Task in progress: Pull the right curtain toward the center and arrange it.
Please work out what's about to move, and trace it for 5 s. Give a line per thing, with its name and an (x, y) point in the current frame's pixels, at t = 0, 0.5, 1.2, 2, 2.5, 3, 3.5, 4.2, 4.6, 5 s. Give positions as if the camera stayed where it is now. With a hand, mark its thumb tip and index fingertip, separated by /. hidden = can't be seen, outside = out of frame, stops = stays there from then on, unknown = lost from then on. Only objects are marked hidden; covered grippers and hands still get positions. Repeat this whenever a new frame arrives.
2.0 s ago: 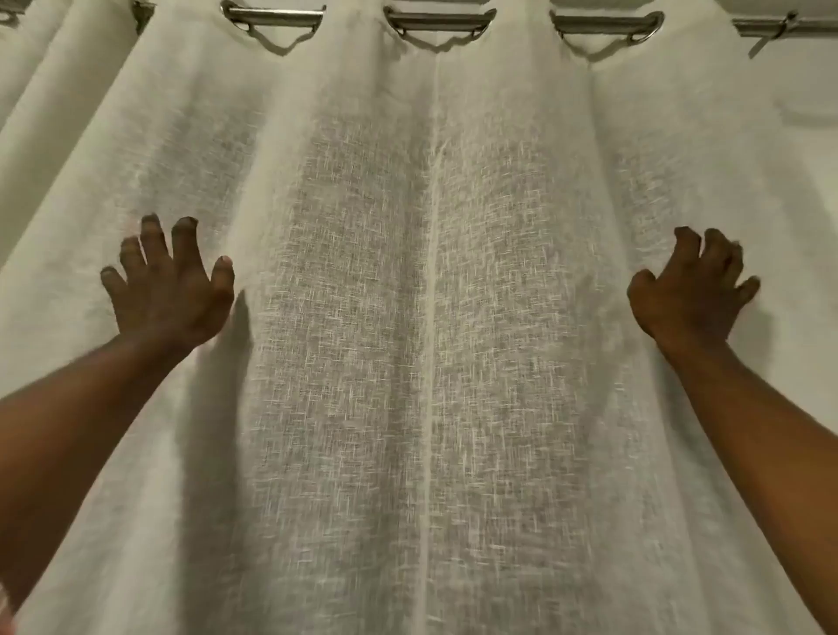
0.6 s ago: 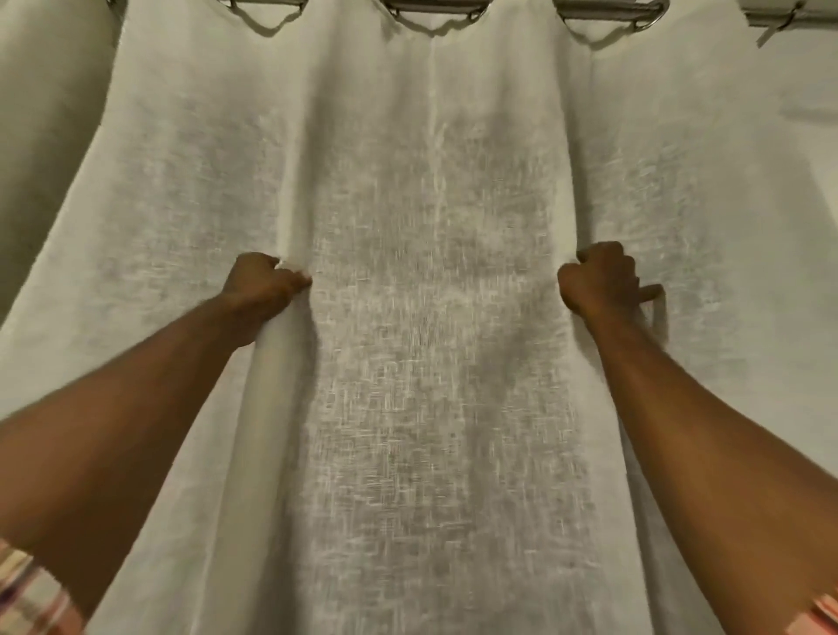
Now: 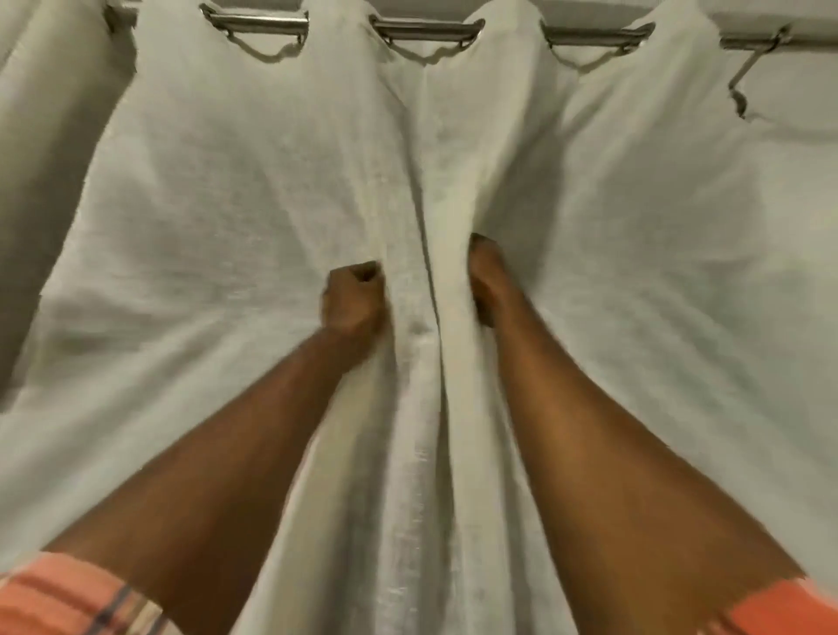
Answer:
white curtain panel: (426, 327) (364, 334) (360, 329) (337, 334) (333, 323) (478, 321) (399, 341) (371, 343) (395, 356) (404, 316)
left hand: (373, 266)/(389, 276) (365, 254)/(379, 249) (330, 284)/(318, 269) (141, 284)/(41, 240) (166, 294)/(155, 277) (481, 204)/(487, 205) (307, 317)/(315, 295) (324, 296)/(313, 243) (409, 232)/(413, 203) (485, 295)/(418, 261)

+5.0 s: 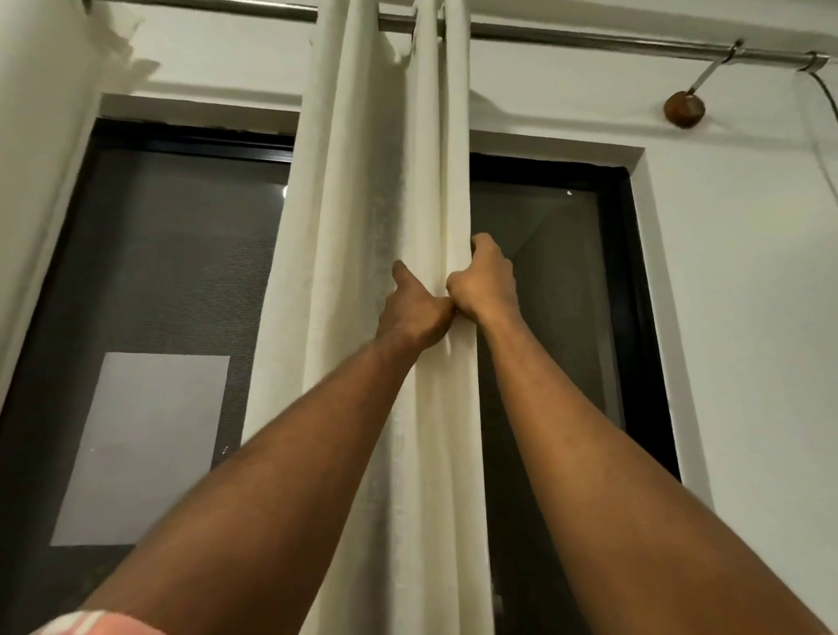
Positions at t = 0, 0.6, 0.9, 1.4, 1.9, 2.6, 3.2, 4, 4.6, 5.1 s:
white curtain panel: (386, 308) (364, 411) (358, 450) (352, 477) (365, 437) (386, 312) (382, 291) (397, 315) (380, 328) (375, 353)
left hand: (459, 291)/(400, 258) (450, 461)/(455, 467) (449, 502)/(444, 497) (457, 526)/(452, 526) (466, 490)/(465, 459) (368, 309)/(376, 259) (349, 274)/(324, 246) (473, 240)/(475, 218) (437, 325)/(440, 328) (467, 397)/(464, 413)
right hand: (454, 273)/(462, 249) (457, 445)/(461, 445) (465, 505)/(467, 503) (425, 470)/(444, 502) (458, 433)/(463, 438) (443, 307)/(443, 304) (439, 301)/(438, 297) (463, 300)/(460, 305) (453, 303)/(449, 306) (461, 357)/(463, 360)

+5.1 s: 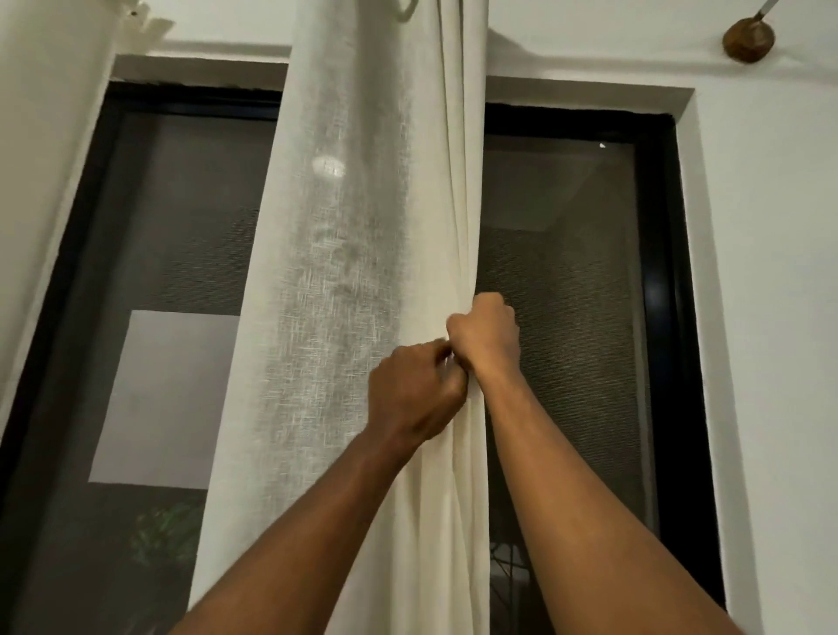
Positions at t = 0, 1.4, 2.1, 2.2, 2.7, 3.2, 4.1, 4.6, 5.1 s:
white curtain panel: (367, 308) (440, 359) (405, 353) (399, 363) (384, 392) (369, 450) (337, 620) outside outside
left hand: (459, 355)/(458, 372) (482, 237)/(480, 233) (413, 355)/(402, 367) (398, 364)/(383, 379) (392, 383)/(395, 401) (382, 457)/(406, 429) (336, 538)/(364, 526) outside outside
right hand: (460, 315)/(462, 318) (461, 305)/(456, 315) (422, 332)/(422, 331) (430, 349)/(433, 341) (403, 358)/(416, 347) (339, 370)/(356, 390) (341, 516)/(329, 504) unknown

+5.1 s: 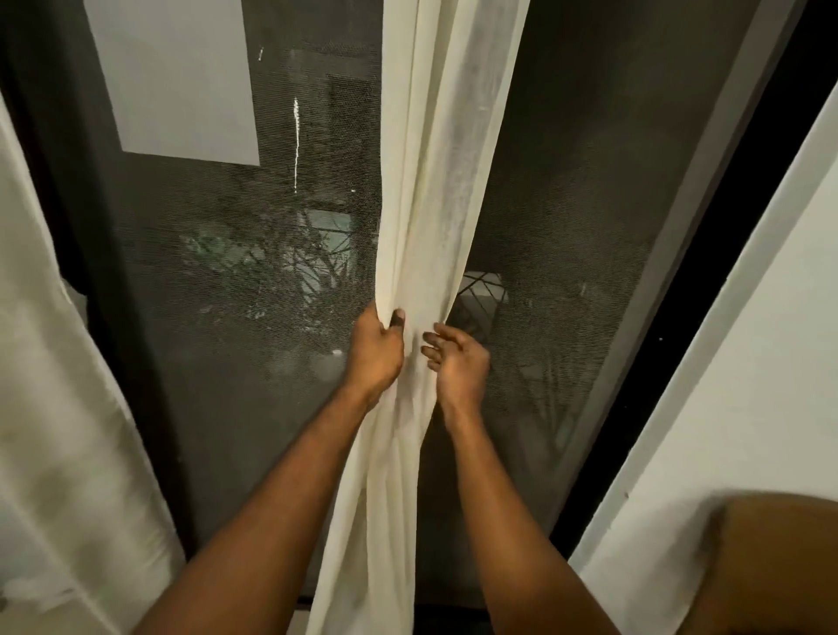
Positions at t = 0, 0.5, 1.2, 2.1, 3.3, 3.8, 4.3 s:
white curtain panel: (416, 295) (424, 305) (431, 336) (420, 369) (434, 392) (457, 382) (445, 373)
white fabric tieback strap: hidden hidden (472, 358) hidden (474, 384) (417, 408) (354, 436)
left hand: (398, 308)/(394, 296) (409, 367)/(402, 335) (410, 387)/(407, 362) (422, 428)/(412, 419) (405, 461)/(409, 427) (431, 478)/(434, 433) (423, 466)/(424, 412)
right hand: (445, 336)/(441, 324) (461, 343)/(460, 319) (461, 379)/(455, 373) (412, 444)/(415, 427) (465, 424)/(469, 404) unknown

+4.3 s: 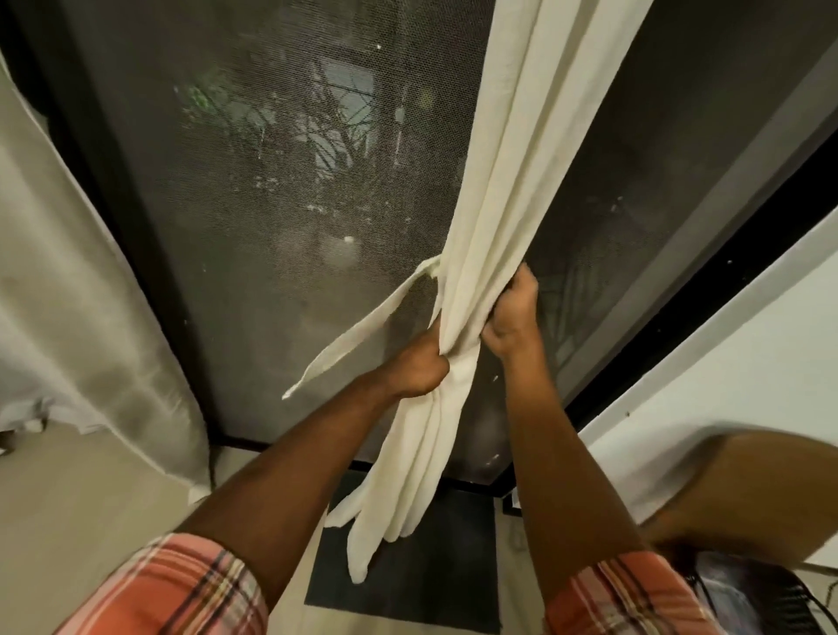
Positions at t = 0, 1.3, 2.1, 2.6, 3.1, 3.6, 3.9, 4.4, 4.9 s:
white curtain panel: (478, 268) (487, 255) (465, 242) (457, 242) (438, 240) (454, 240) (473, 238) (471, 244) (479, 234)
white fabric tieback strap: (367, 325) (443, 296) (479, 335) (480, 314) (484, 330) (462, 313) (464, 292) (441, 296) (416, 257)
left hand: (438, 365)/(446, 309) (450, 318)/(470, 278) (449, 343)/(479, 288) (461, 306)/(435, 232) (432, 295)/(439, 239) (446, 306)/(459, 258) (453, 315)/(469, 257) (450, 344)/(420, 235) (457, 289)/(458, 238)
right hand: (502, 256)/(479, 246) (460, 265)/(493, 258) (454, 287)/(457, 256) (459, 283)/(449, 271) (485, 320)/(482, 297) (466, 319)/(469, 327) (485, 282)/(485, 276) (442, 292)/(446, 253) (457, 253)/(485, 250)

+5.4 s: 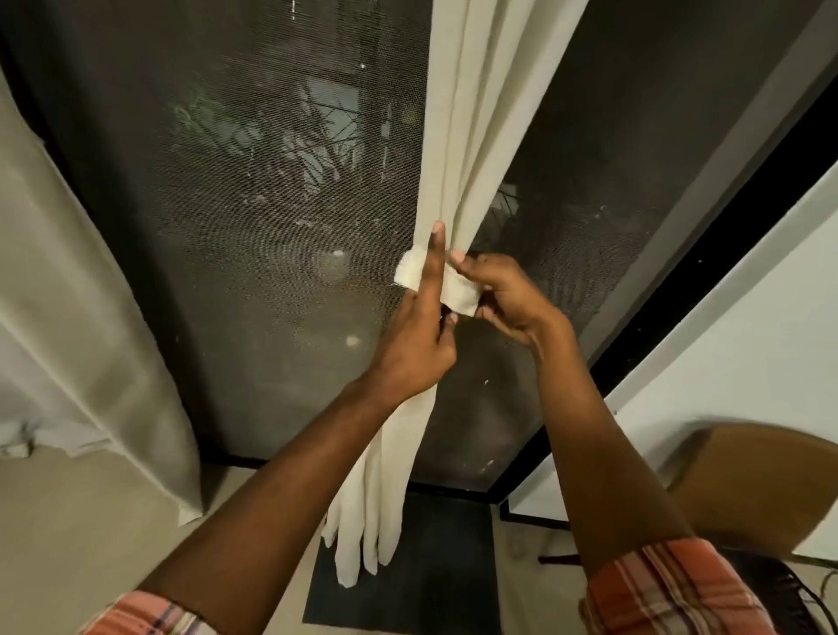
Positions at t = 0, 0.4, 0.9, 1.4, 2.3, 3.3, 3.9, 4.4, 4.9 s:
white curtain panel: (445, 236) (457, 240) (445, 248) (461, 252) (459, 254) (460, 247) (465, 250) (456, 254) (458, 260)
white fabric tieback strap: (443, 281) (476, 297) (461, 293) (448, 315) (441, 308) (446, 289) (446, 285) (446, 297) (448, 314)
left hand: (453, 313)/(441, 220) (453, 321)/(450, 219) (455, 309)/(422, 262) (432, 285)/(436, 274) (431, 283)/(411, 281) (434, 273)/(429, 256) (439, 268)/(455, 256) (428, 323)/(444, 278) (425, 339)/(448, 290)
right hand: (445, 258)/(434, 271) (482, 295)/(463, 284) (471, 292)/(464, 283) (456, 276)/(455, 255) (463, 285)/(463, 270) (438, 287)/(458, 281) (434, 310)/(425, 294) (443, 305)/(458, 276) (429, 309)/(433, 293)

